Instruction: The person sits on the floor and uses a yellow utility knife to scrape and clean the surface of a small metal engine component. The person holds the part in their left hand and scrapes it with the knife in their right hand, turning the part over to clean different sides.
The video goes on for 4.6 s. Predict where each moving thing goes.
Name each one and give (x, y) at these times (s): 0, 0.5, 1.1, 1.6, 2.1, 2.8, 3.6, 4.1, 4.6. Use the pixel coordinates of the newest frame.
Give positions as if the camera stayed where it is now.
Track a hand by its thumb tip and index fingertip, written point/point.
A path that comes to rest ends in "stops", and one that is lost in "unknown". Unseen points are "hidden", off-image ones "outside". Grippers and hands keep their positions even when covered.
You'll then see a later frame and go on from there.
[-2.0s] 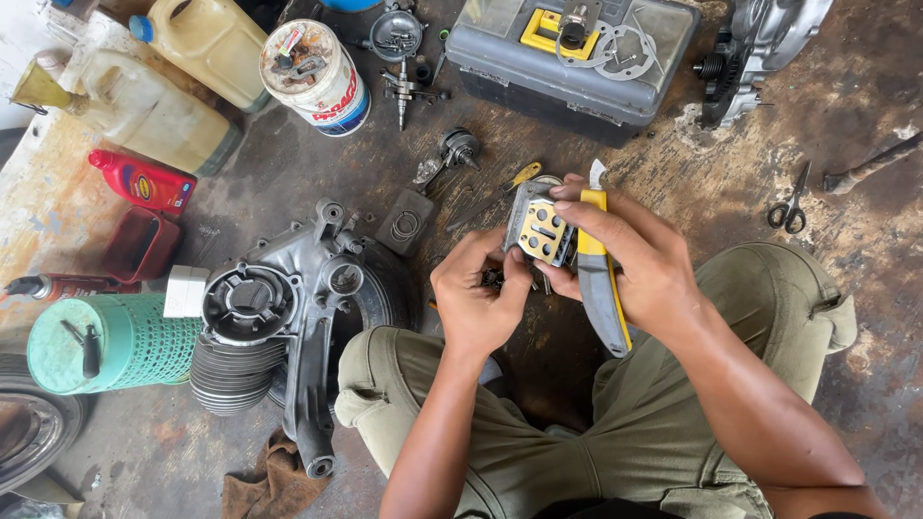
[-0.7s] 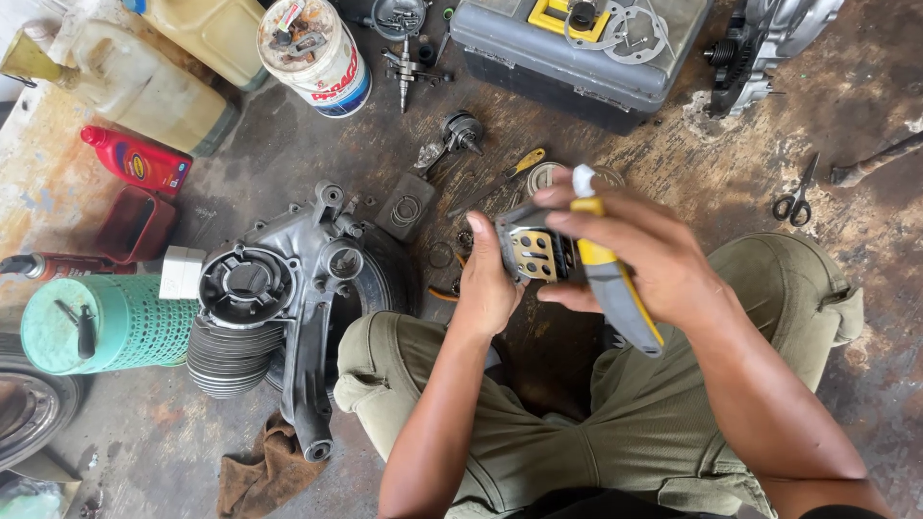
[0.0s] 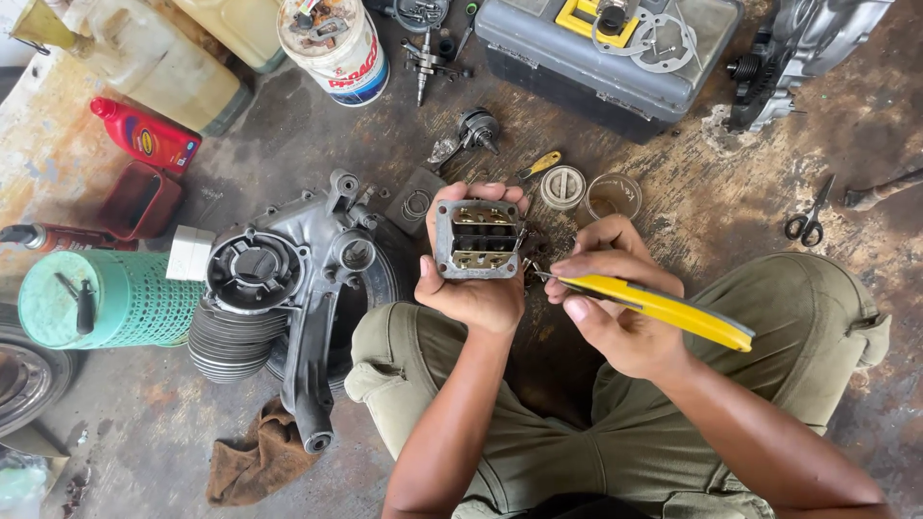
yellow utility knife: (649, 304) (608, 317) (604, 327) (607, 326) (612, 327) (614, 333) (615, 332) (622, 327) (635, 309)
left hand: (420, 257)/(457, 184) (423, 271)/(446, 198) (418, 272)/(448, 201) (419, 264)/(455, 195) (426, 262)/(465, 196) (423, 261)/(464, 197) (420, 263)/(462, 199) (422, 252)/(467, 191) (421, 248)/(479, 186)
right hand: (569, 299)/(559, 270) (524, 295)/(537, 272) (520, 293)/(533, 276) (527, 289)/(536, 276) (525, 289)/(538, 276) (530, 292)/(543, 275) (524, 294)/(541, 280) (530, 289)/(546, 273) (543, 289)/(554, 274)

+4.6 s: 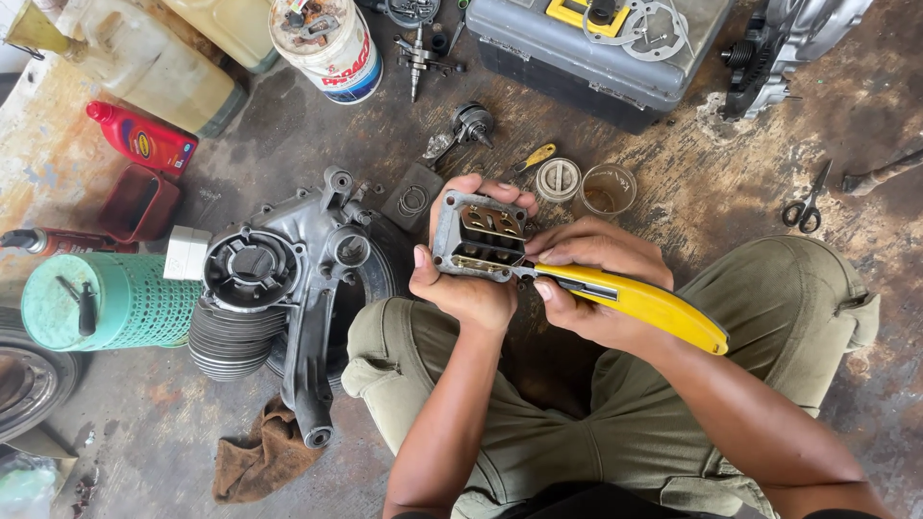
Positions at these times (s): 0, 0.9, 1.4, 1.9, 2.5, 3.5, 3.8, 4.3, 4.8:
yellow utility knife: (629, 297) (666, 280) (670, 273) (658, 279) (652, 286) (639, 286) (634, 294) (630, 295) (623, 302)
small metal reed valve block: (480, 236) (487, 202) (513, 198) stops
left hand: (414, 242)/(470, 178) (419, 220)/(486, 173) (450, 231)/(526, 202) (464, 231)/(514, 202) (469, 235)/(504, 204) (481, 237)/(492, 203) (481, 237)/(491, 206) stops
right hand: (536, 279)/(547, 264) (579, 251)/(599, 220) (579, 239)/(604, 216) (570, 236)/(594, 216) (565, 242)/(589, 218) (558, 242)/(584, 224) (554, 245)/(582, 225) (549, 240)/(570, 223) (553, 255)/(583, 238)

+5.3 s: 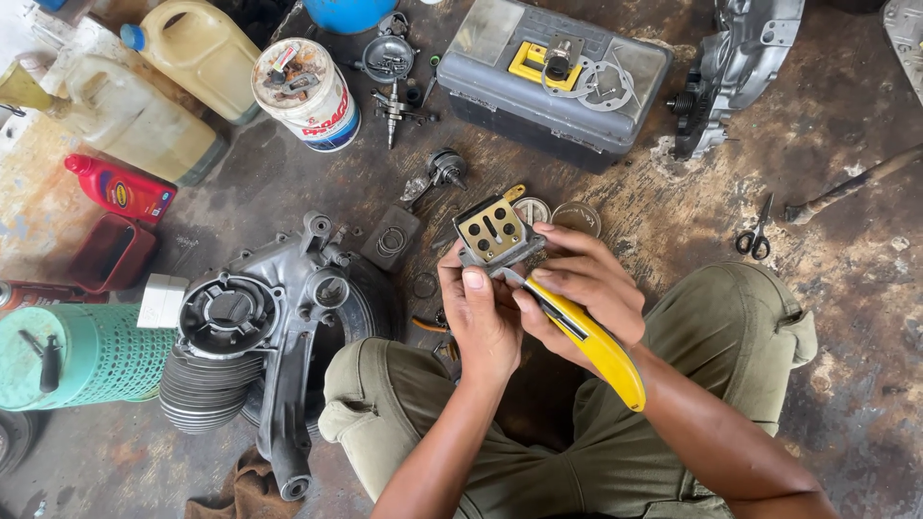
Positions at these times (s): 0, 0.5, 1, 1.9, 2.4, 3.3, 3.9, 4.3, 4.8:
yellow utility knife: (586, 333) (585, 329) (595, 332) (618, 328) (629, 324) (638, 291) (631, 277) (654, 264) (617, 274)
small metal reed valve block: (496, 235) (503, 233) (503, 234) (496, 236) (491, 240) (496, 240) (507, 259) stops
left hand: (464, 271)/(467, 244) (466, 267)/(473, 244) (470, 278)/(475, 242) (455, 276)/(478, 242) (442, 274)/(479, 238) (440, 254)/(469, 255) (485, 255)/(482, 275) (479, 257)/(475, 277) (481, 254)/(471, 275)
right hand: (509, 290)/(531, 274) (509, 288)/(525, 275) (521, 279)/(537, 271) (550, 267)/(574, 261) (544, 276)/(571, 263) (568, 252)/(573, 227) (556, 241)/(570, 210) (578, 224)/(583, 207) (570, 242)/(548, 233)

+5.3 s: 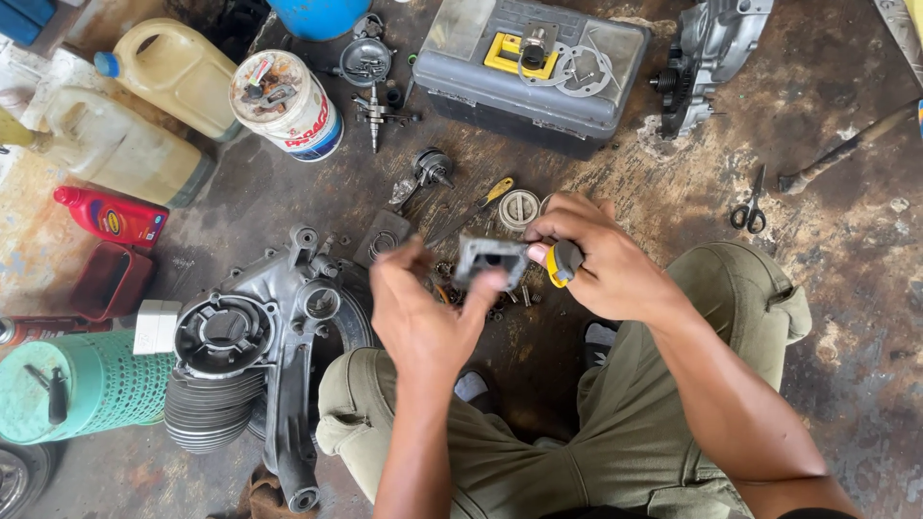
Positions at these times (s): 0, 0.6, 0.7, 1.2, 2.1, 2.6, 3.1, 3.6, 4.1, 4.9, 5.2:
yellow utility knife: (561, 261) (647, 221) (686, 229) (611, 289) (611, 271) (679, 244) (659, 263) (631, 290) (648, 294) (589, 325) (597, 309)
small metal reed valve block: (492, 264) (516, 292) (511, 289) (504, 280) (506, 281) (490, 279) (510, 291) (489, 294) (501, 282) stops
left hand: (508, 272)/(419, 241) (541, 319)/(516, 251) (542, 315)/(512, 243) (534, 293)/(498, 233) (539, 282)/(493, 232) (534, 292)/(475, 232) (493, 309)/(486, 231) (445, 299)/(489, 245) (540, 296)/(479, 237) (526, 282)/(490, 249) (526, 281)/(485, 247)
right hand: (531, 250)/(529, 249) (579, 224)/(567, 240) (628, 211)/(598, 229) (541, 269)/(556, 251) (545, 264)/(560, 253) (599, 253)/(597, 226) (584, 255)/(594, 226) (559, 279)/(573, 255) (567, 275)/(580, 250) (523, 287)/(544, 273) (526, 288)/(542, 263)

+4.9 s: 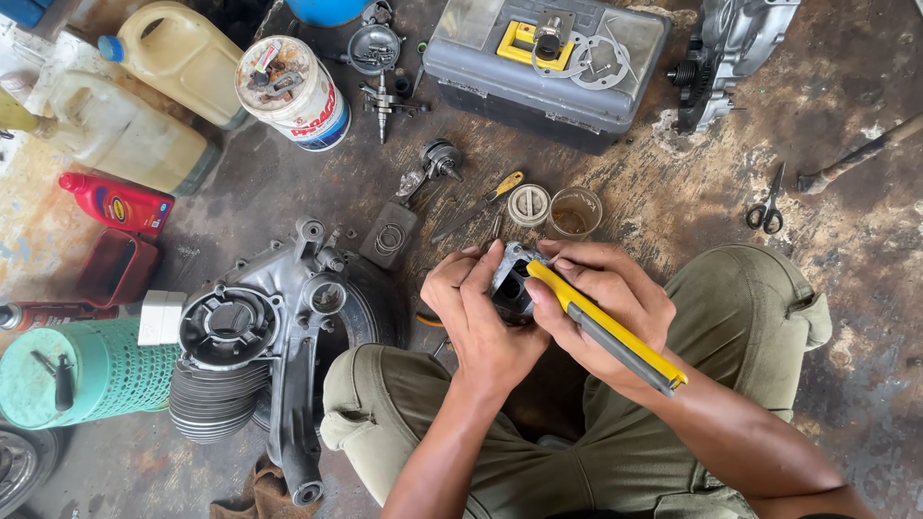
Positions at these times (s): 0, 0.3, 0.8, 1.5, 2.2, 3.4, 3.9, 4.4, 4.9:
yellow utility knife: (600, 321) (609, 304) (651, 253) (619, 267) (628, 224) (638, 238) (641, 236) (628, 220) (641, 211)
small metal reed valve block: (515, 280) (514, 280) (526, 281) (519, 277) (525, 276) (525, 276) (530, 273) (526, 272) (537, 270)
left hand: (535, 275)/(498, 242) (535, 274)/(493, 239) (555, 278)/(500, 242) (540, 251)/(490, 239) (559, 266)/(495, 238) (557, 269)/(501, 236) (569, 269)/(513, 239) (571, 271)/(521, 235) (578, 278)/(503, 219)
right hand: (532, 281)/(554, 267) (535, 282)/(552, 257) (571, 257)/(574, 243) (540, 259)/(551, 245) (575, 239)/(563, 230) (572, 256)/(569, 233) (567, 252)/(573, 232) (566, 231)/(564, 224) (595, 211)/(577, 196)

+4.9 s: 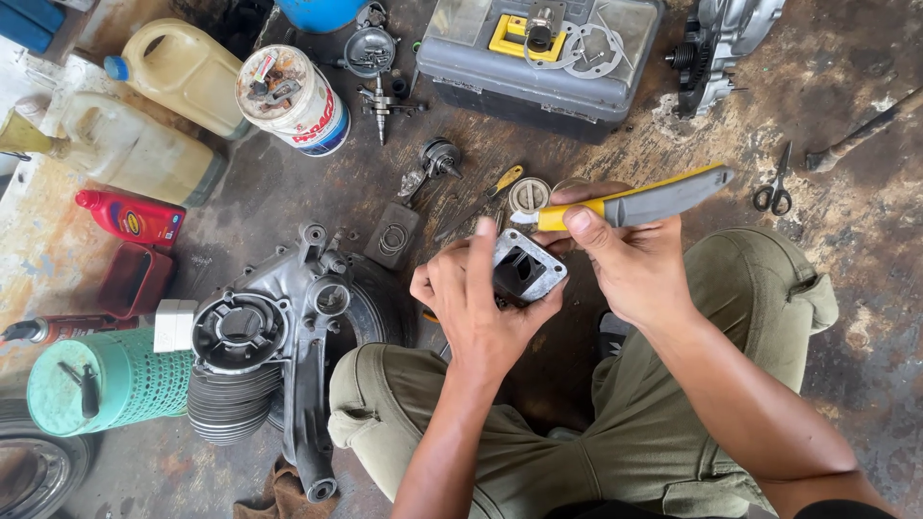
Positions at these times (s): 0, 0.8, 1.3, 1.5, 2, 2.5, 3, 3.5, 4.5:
yellow utility knife: (626, 205) (632, 215) (613, 237) (610, 239) (583, 275) (565, 287) (598, 261) (571, 283) (625, 225)
left hand: (568, 275)/(487, 219) (559, 277)/(464, 218) (444, 253)/(435, 238) (421, 245)/(409, 220) (501, 255)/(499, 256) (484, 252)/(490, 253) (458, 257)/(473, 250) (493, 250)/(499, 249) (459, 239)/(464, 241)
right hand: (579, 207)/(562, 193) (577, 205)/(564, 172) (553, 235)/(555, 200) (550, 238)/(552, 201) (535, 259)/(526, 235) (527, 261)/(515, 244) (541, 242)/(543, 224) (531, 251)/(519, 240) (556, 238)/(551, 209)

